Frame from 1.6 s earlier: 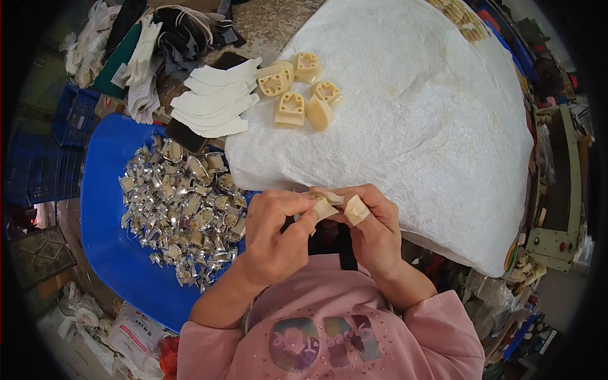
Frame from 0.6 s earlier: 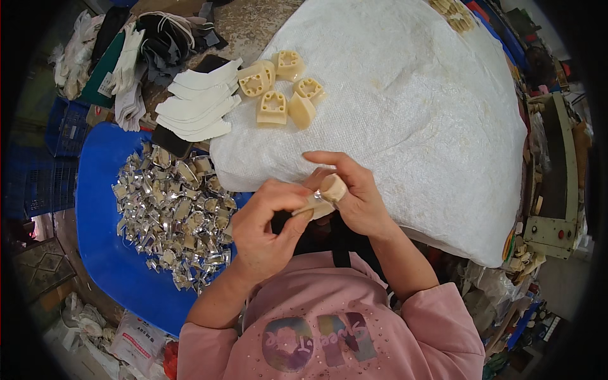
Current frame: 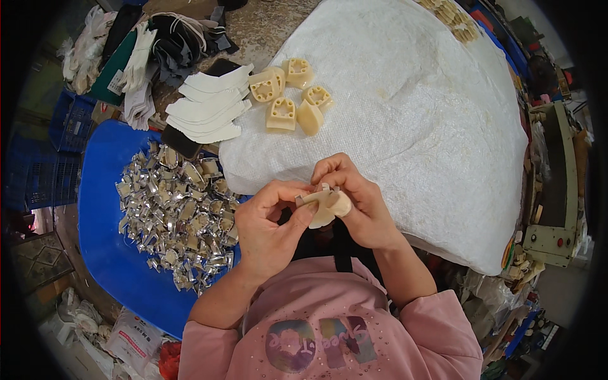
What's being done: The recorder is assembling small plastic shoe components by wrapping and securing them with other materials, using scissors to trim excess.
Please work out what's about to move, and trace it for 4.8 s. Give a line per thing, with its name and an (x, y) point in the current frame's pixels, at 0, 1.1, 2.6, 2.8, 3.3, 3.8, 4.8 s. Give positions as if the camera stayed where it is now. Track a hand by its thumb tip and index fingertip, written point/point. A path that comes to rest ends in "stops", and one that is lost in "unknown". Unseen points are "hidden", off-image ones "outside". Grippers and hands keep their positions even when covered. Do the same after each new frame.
beige plastic heel with silver wrap: (318, 208) (303, 210) (302, 186) (314, 195) (310, 202) (310, 197) (208, 195)
left hand: (311, 204)/(306, 196) (296, 208)/(299, 170) (317, 235)/(283, 151) (323, 208)/(308, 170) (314, 210)/(313, 178) (326, 200)/(299, 183) (219, 199)/(196, 177)
right hand: (322, 208)/(321, 193) (308, 214)/(305, 188) (304, 203)/(311, 180) (330, 191)/(327, 174) (323, 184)/(318, 186) (322, 179)/(308, 171) (285, 122)/(273, 104)

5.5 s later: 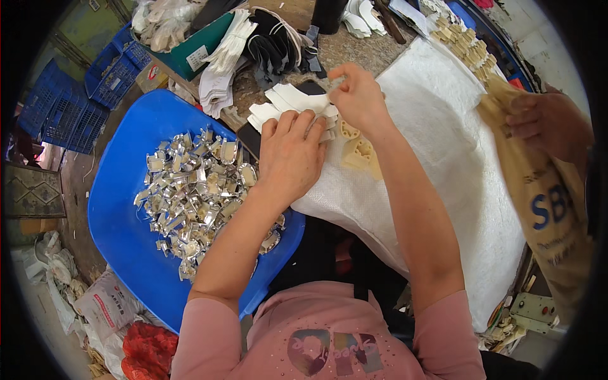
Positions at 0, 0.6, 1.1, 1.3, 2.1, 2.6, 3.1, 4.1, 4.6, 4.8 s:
beige plastic heel block: hidden hidden (384, 176) (395, 196) (369, 236) (377, 224) (371, 222) (374, 226) (381, 238) (380, 241)
curved white-backed silver strip: hidden (340, 157) (320, 182) (323, 191) (340, 220) (355, 214) (370, 215) (374, 243) (393, 228) (389, 235)
left hand: (317, 148)/(324, 120) (328, 170)/(341, 143) (313, 181)/(330, 167) (308, 187)/(332, 179) (342, 224)/(361, 211) (337, 216)/(350, 207) (354, 228)/(363, 214) (367, 240)/(367, 232) (370, 244)/(374, 243) (370, 246)/(374, 245)
right hand: (333, 92)/(333, 77) (390, 154)/(378, 140) (393, 188)/(395, 172) (397, 203)/(403, 189) (370, 236)/(382, 231) (376, 236)/(385, 227) (371, 241)/(371, 232) (370, 241)/(378, 234) (392, 236)/(389, 221) (403, 245)/(392, 232)

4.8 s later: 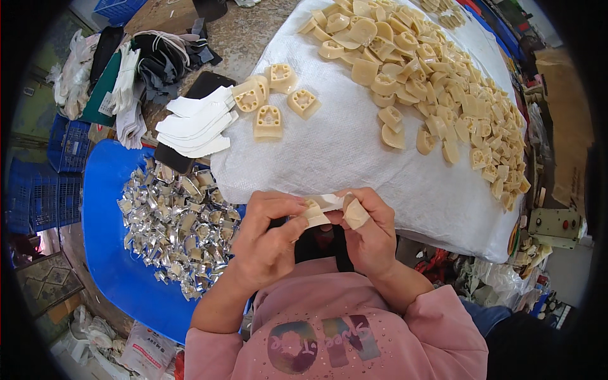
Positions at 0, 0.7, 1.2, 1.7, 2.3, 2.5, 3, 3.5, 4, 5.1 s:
beige plastic heel block: (314, 213) (318, 232) (306, 208) (326, 209) (327, 207) (312, 218) (331, 241) (331, 221) (403, 179) (491, 251)
curved white-backed silver strip: (326, 201) (306, 229) (292, 199) (313, 205) (312, 210) (301, 211) (335, 252) (326, 215) (398, 173) (495, 255)
left hand: (305, 222)/(303, 221) (312, 229)/(304, 235) (294, 204)/(288, 197) (319, 208)/(313, 199) (303, 231)/(310, 177) (308, 213)/(314, 173) (324, 241)/(323, 181) (328, 217)/(325, 180) (414, 195)/(374, 145) (500, 260)/(486, 230)
right hand: (351, 206)/(332, 196) (324, 228)/(312, 193) (332, 202)/(319, 170) (322, 205)/(326, 196) (330, 220)/(335, 168) (312, 233)/(315, 188) (317, 221)/(305, 220) (342, 230)/(326, 202) (408, 181)/(397, 157) (505, 251)/(489, 238)

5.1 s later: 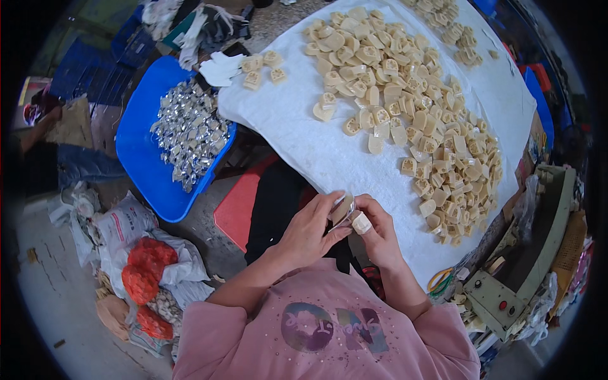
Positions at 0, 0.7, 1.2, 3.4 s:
beige plastic heel block: (341, 212) (325, 221) (237, 170) (232, 119)
curved white-backed silver strip: (344, 218) (322, 234) (232, 183) (235, 112)
left hand: (351, 229)/(341, 191) (324, 235)/(327, 202) (235, 182)/(245, 143) (229, 119)/(230, 116)
right hand: (352, 220)/(348, 204) (343, 222)/(333, 204) (246, 160)/(256, 154) (277, 115)/(287, 105)

